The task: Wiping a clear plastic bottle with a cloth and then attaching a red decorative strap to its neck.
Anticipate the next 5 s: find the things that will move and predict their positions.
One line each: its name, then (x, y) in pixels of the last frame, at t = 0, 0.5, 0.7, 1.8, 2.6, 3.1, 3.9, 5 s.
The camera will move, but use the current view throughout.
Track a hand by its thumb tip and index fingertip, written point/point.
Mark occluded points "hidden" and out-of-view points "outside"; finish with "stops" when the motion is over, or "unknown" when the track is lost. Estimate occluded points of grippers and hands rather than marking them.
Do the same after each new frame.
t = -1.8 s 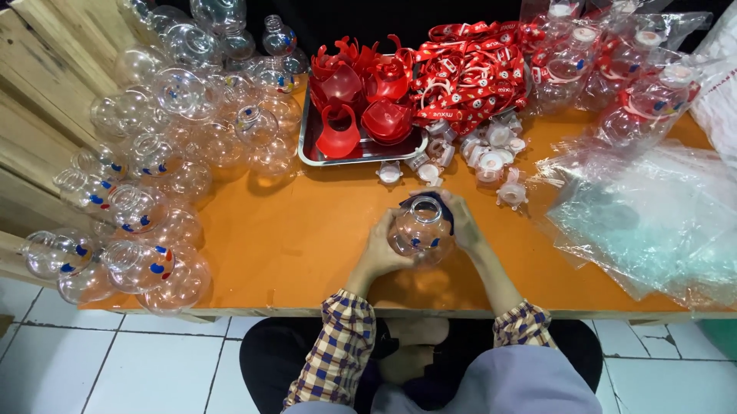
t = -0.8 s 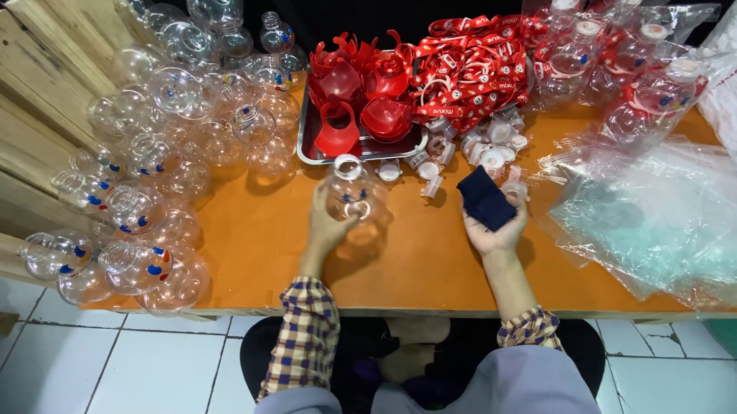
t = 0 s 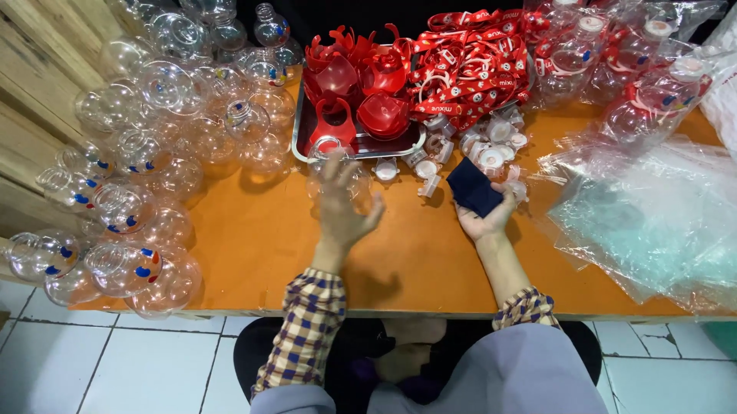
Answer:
dark blue cloth: (473, 189) (472, 186) (467, 190) (472, 188) (473, 188) (473, 191) (472, 195) (447, 200)
red plastic cape collar: (382, 115) (382, 115) (381, 115) (383, 86) (389, 80) (413, 189) (415, 199) (415, 199)
left hand: (376, 192)/(361, 159) (412, 147)/(387, 112) (400, 146)/(392, 122) (397, 134)/(402, 128) (403, 140)/(411, 138) (407, 219)/(402, 206) (370, 219)/(371, 192) (430, 203)/(429, 195)
right hand: (489, 185)/(483, 184) (488, 184)/(480, 181) (485, 187)/(477, 183) (489, 187)/(483, 183) (492, 187)/(487, 185) (491, 187)/(483, 185) (498, 188)/(486, 194) (450, 206)/(456, 190)

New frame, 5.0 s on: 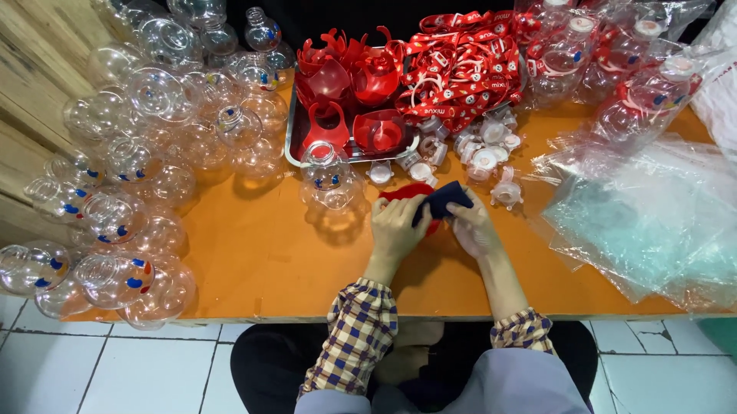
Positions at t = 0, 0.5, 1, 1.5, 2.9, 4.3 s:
dark blue cloth: (443, 201) (440, 219) (429, 222) (435, 221) (448, 204) (404, 222)
left hand: (426, 204)/(425, 196) (422, 218)/(427, 204) (413, 215)/(423, 205) (417, 220)/(424, 198) (403, 212)/(386, 193) (417, 244)/(385, 199)
right hand: (446, 207)/(451, 191) (440, 213)/(452, 210) (446, 218)/(446, 207) (445, 210)/(442, 209) (445, 210)/(444, 195) (394, 241)/(401, 212)

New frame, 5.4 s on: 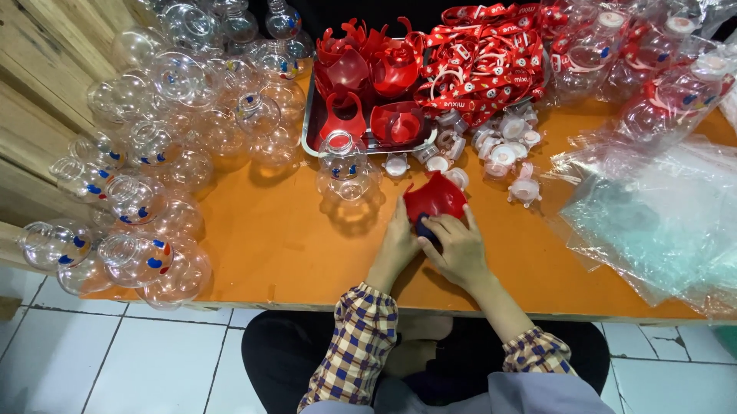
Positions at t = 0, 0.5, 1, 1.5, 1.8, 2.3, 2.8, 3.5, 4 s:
dark blue cloth: (427, 230) (422, 224) (429, 225) (425, 225) (422, 202) (434, 203) (438, 204) (432, 214) (439, 210)
left hand: (427, 238)/(399, 193) (427, 236)/(399, 196) (430, 234)/(400, 193) (426, 240)/(397, 195) (426, 241)/(399, 194) (439, 236)/(401, 190) (436, 237)/(404, 192) (444, 238)/(411, 190) (437, 222)/(401, 184)
right hand: (417, 240)/(422, 220) (416, 237)/(417, 220) (426, 237)/(426, 223) (418, 238)/(420, 220) (406, 235)/(414, 199) (412, 231)/(424, 200) (417, 231)/(429, 202) (434, 233)/(425, 210) (437, 241)/(431, 212)

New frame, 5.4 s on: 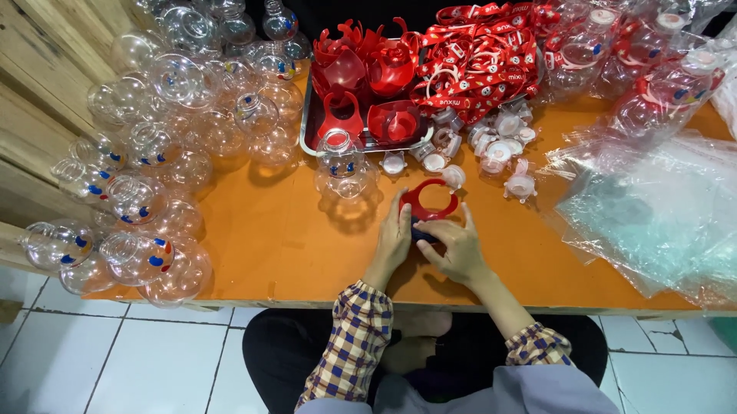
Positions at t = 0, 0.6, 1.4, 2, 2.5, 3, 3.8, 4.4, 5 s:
left hand: (409, 203)/(407, 184) (403, 203)/(408, 189) (401, 200)/(406, 188) (445, 243)/(402, 187) (439, 241)/(392, 188) (444, 242)/(402, 202) (442, 249)/(403, 204) (441, 248)/(404, 197) (440, 247)/(404, 195)
right hand: (417, 242)/(416, 228) (417, 251)/(416, 234) (408, 246)/(408, 213) (430, 251)/(418, 231) (422, 256)/(414, 223) (428, 250)/(414, 220) (430, 252)/(423, 231) (447, 246)/(432, 230) (442, 245)/(428, 232)

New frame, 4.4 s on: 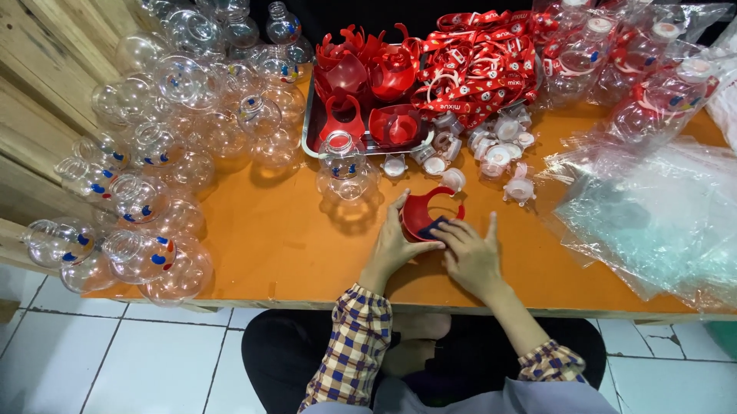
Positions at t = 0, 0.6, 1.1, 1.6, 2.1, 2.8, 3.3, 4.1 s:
dark blue cloth: (432, 230) (428, 231) (428, 225) (426, 201) (429, 205) (429, 202) (428, 197) (408, 230)
right hand: (446, 248)/(432, 232) (442, 246)/(428, 233) (433, 252)/(424, 225) (425, 247)/(421, 204) (419, 260)/(417, 209) (440, 217)/(432, 200) (439, 204)/(433, 192) (420, 230)/(410, 232)

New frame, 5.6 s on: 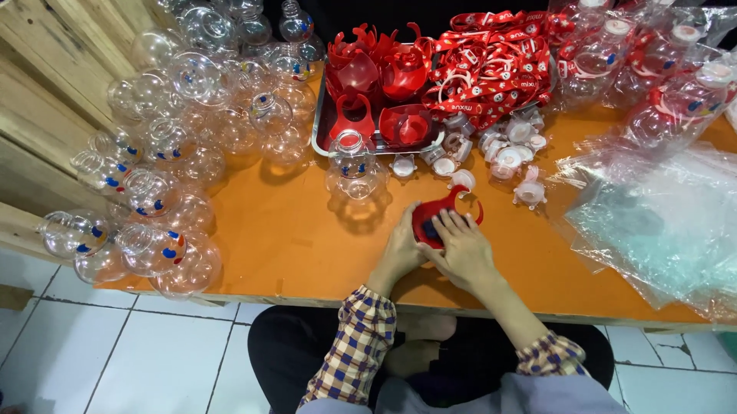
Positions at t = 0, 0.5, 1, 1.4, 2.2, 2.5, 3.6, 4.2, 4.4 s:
dark blue cloth: (433, 228) (430, 243) (428, 242) (439, 236) (436, 218) (427, 215) (413, 225) (429, 197) (421, 204)
red plastic cape collar: (440, 215) (442, 216) (442, 217) (437, 217) (421, 221) (415, 219) (423, 208) (426, 222) (430, 208)
left hand: (439, 253)/(421, 201) (435, 258)/(419, 202) (445, 254)/(419, 201) (450, 249)/(415, 195) (416, 210)/(416, 203) (407, 205)/(417, 201) (398, 219)/(403, 204) (424, 227)/(415, 197) (420, 228)/(419, 200)
right hand: (418, 247)/(432, 220) (426, 256)/(428, 240) (435, 263)/(432, 238) (459, 242)/(448, 232) (447, 227)/(434, 208) (440, 225)/(421, 209) (420, 235)/(405, 217) (435, 211)/(418, 198) (419, 221)/(405, 207)

